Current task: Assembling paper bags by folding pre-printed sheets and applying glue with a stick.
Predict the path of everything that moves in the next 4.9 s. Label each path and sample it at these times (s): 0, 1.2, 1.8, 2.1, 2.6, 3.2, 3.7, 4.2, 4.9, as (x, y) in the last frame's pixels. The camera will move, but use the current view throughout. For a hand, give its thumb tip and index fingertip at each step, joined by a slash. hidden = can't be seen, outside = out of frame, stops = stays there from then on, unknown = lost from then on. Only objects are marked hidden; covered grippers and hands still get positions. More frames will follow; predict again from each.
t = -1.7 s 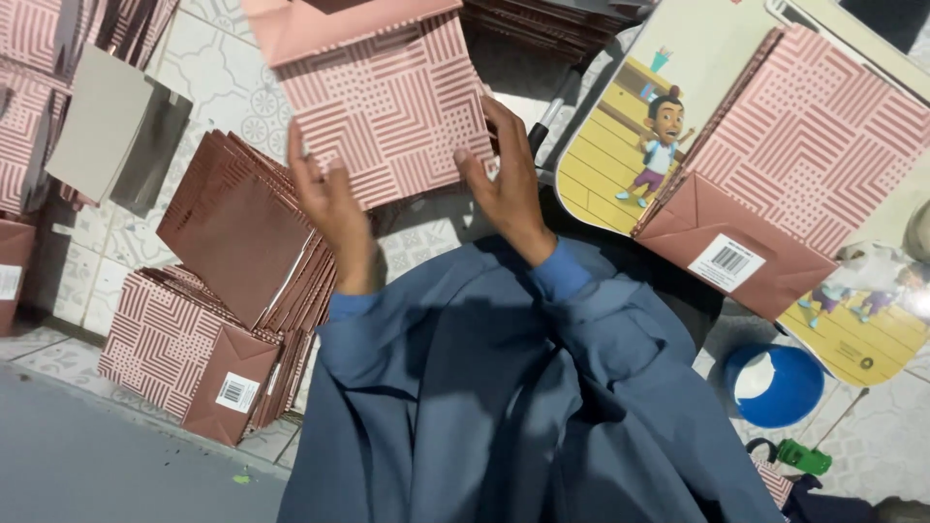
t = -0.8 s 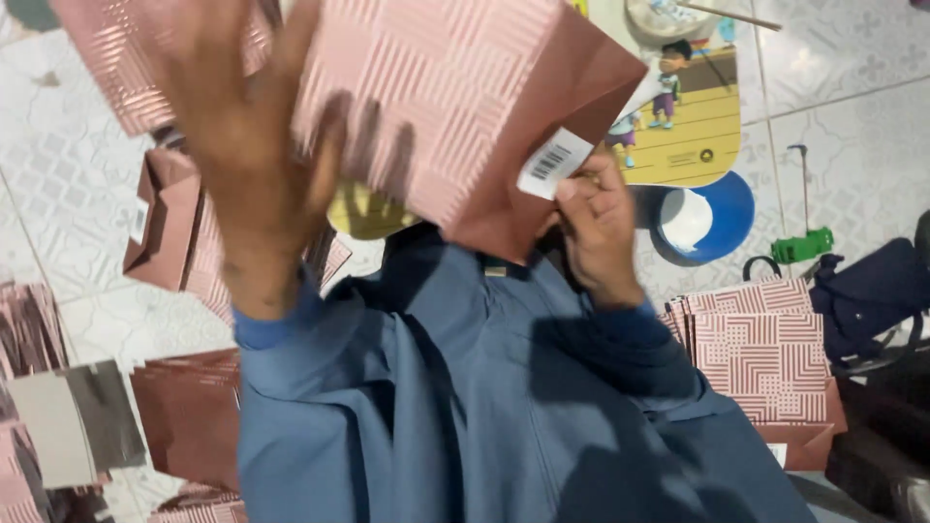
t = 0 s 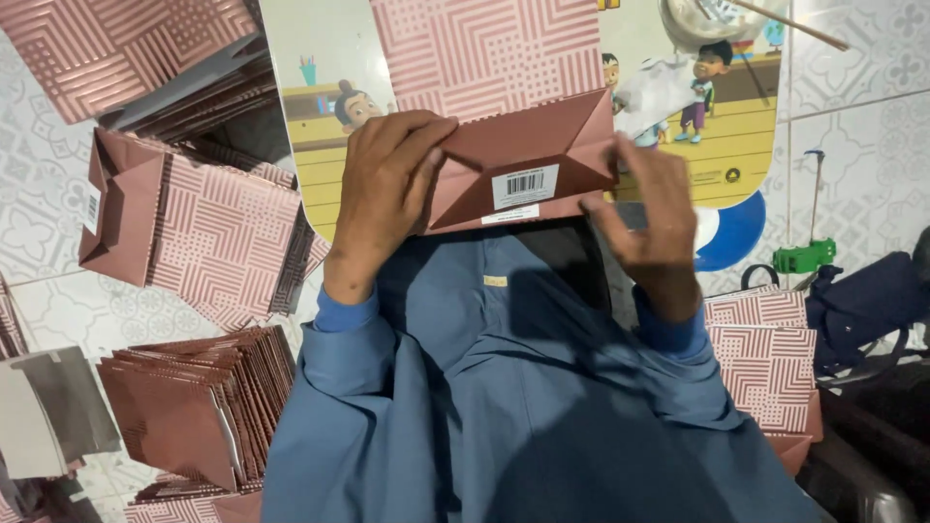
thin wooden glue stick: (785, 20) (788, 1) (765, 12) (763, 8) outside (504, 127) (489, 158) (503, 117) (633, 82)
left hand: (438, 149)/(457, 126) (575, 190)/(555, 113) (576, 189)/(551, 109) (575, 189)/(550, 108) (577, 193)/(548, 112) (558, 185)/(542, 119) (555, 182)/(548, 113) (563, 185)/(539, 115) (575, 191)/(548, 110)
right hand: (577, 193)/(614, 139) (806, 4)/outside (751, 1)/outside outside (829, 15)/(818, 2) (505, 144)/(503, 130) (470, 181)/(461, 171) (494, 135)/(486, 119) (645, 116)/(646, 81)

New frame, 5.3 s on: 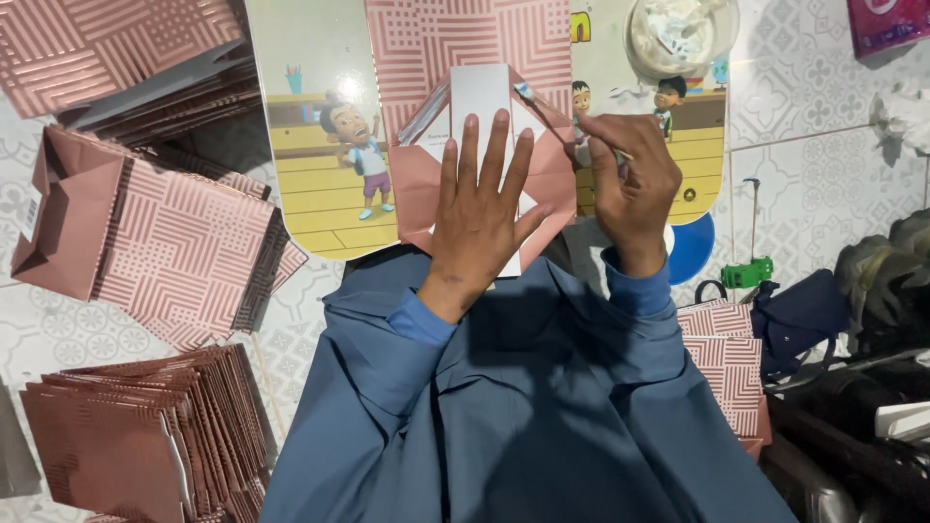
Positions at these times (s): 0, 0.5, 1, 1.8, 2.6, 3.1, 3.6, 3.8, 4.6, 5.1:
pink patterned paper bag: (475, 94) (476, 94) (477, 93) (474, 93) (477, 93) (471, 93) (478, 83) (479, 69) (478, 68) (477, 107)
thin wooden glue stick: (575, 126) (623, 151) (569, 127) (609, 134) (622, 152) (581, 131) (772, 64) (768, 52) (754, 46) (659, 214)
left hand: (552, 203)/(527, 131) (552, 200)/(529, 130) (553, 200)/(523, 130) (551, 198)/(523, 132) (552, 200)/(524, 131) (550, 200)/(519, 131) (550, 185)/(521, 113) (551, 179)/(523, 125) (540, 215)/(521, 125) (518, 225)/(519, 129)
right hand: (591, 134)/(582, 114) (642, 163)/(635, 147) (592, 147)/(577, 133) (633, 147)/(624, 135) (642, 163)/(635, 154) (592, 139)/(587, 128) (790, 84)/(783, 67) (774, 55)/(788, 24) (761, 52)/(785, 11) (697, 218)/(701, 194)

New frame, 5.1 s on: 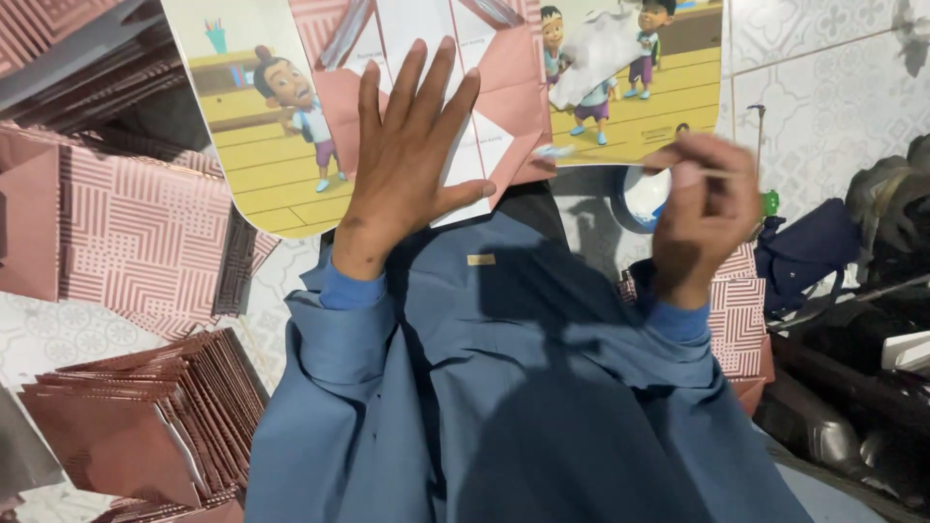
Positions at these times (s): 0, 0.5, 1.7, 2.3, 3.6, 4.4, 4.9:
pink patterned paper bag: (421, 51) (421, 63) (418, 60) (422, 59) (420, 72) stops
thin wooden glue stick: (639, 166) (588, 171) (605, 174) (564, 212) (506, 221) (529, 213) (476, 229)
left hand: (485, 187)/(473, 74) (477, 199)/(474, 80) (475, 210)/(471, 78) (468, 135)/(471, 76) (450, 148)/(459, 79) stops
right hand: (682, 168)/(687, 139) (610, 177)/(620, 157) (631, 176)/(643, 151) (576, 213)/(576, 189) (528, 232)/(516, 204) (555, 225)/(548, 196) (500, 237)/(480, 228)

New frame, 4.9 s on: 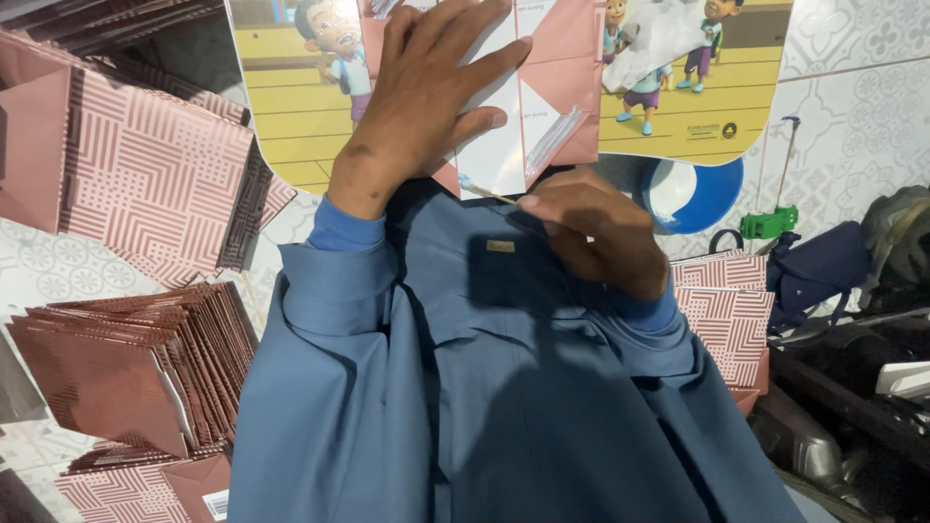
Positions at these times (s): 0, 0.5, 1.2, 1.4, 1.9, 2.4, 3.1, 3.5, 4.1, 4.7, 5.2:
pink patterned paper bag: (484, 29) (485, 30) (482, 34) (479, 33) (478, 32) (480, 34) (478, 31) (480, 31) (479, 19) outside outside
thin wooden glue stick: (523, 206) (600, 199) (470, 178) (460, 181) (472, 207) (518, 207) (498, 193) (525, 210) (518, 190) outside outside
left hand: (501, 119)/(525, 41) (479, 112)/(518, 59) (455, 83)/(502, 57) (459, 80)/(499, 53) (457, 82)/(498, 54) (455, 84)/(496, 57) (451, 86)/(495, 56) (453, 88)/(497, 58) (450, 85)/(495, 55) (457, 74)/(503, 34) (455, 75)/(501, 37)
right hand: (545, 218)/(530, 206) (626, 216)/(638, 184) (500, 196)/(481, 173) (493, 201)/(465, 178) (498, 238)/(481, 223) (536, 212)/(534, 186) (516, 203)/(513, 191) (538, 206)/(543, 204) (537, 203)/(536, 189) outside outside

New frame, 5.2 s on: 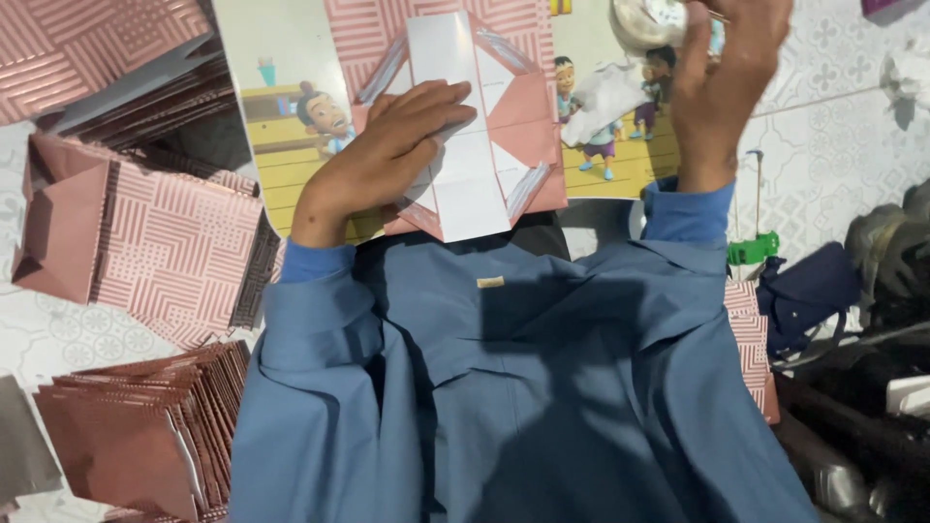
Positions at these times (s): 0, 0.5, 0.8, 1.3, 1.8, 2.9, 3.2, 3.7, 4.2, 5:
pink patterned paper bag: (443, 61) (443, 107) (445, 105) (438, 104) (439, 108) (437, 106) (438, 104) (436, 104) (435, 76) (453, 58)
thin wooden glue stick: (700, 12) (579, 150) (511, 227) (450, 242) (497, 261) (483, 262) (480, 249) (476, 261) (555, 184) (702, 42)
left hand: (429, 150)/(465, 118) (428, 154)/(458, 129) (426, 151)/(458, 127) (422, 148)/(456, 125) (426, 149)/(456, 123) (419, 148)/(454, 125) (421, 150)/(455, 125) (420, 149)/(453, 124) (422, 156)/(456, 122) (413, 137)/(403, 79)

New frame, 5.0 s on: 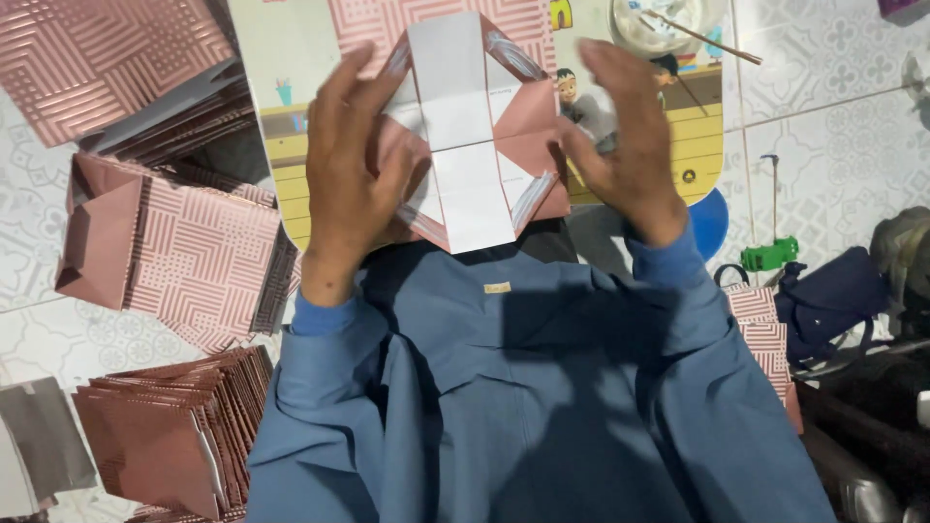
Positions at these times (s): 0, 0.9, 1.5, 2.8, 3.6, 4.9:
pink patterned paper bag: (450, 70) (453, 95) (458, 108) (466, 114) (469, 114) (454, 115)
left hand: (414, 144)/(403, 90) (413, 252)/(419, 158) (434, 197)/(414, 165) (464, 214)/(445, 163) (466, 207)/(447, 157) (465, 204)/(455, 145)
right hand: (565, 117)/(589, 57) (544, 231)/(517, 137) (516, 202)/(518, 156) (467, 215)/(470, 157) (472, 210)/(469, 156) (479, 152)/(478, 99)

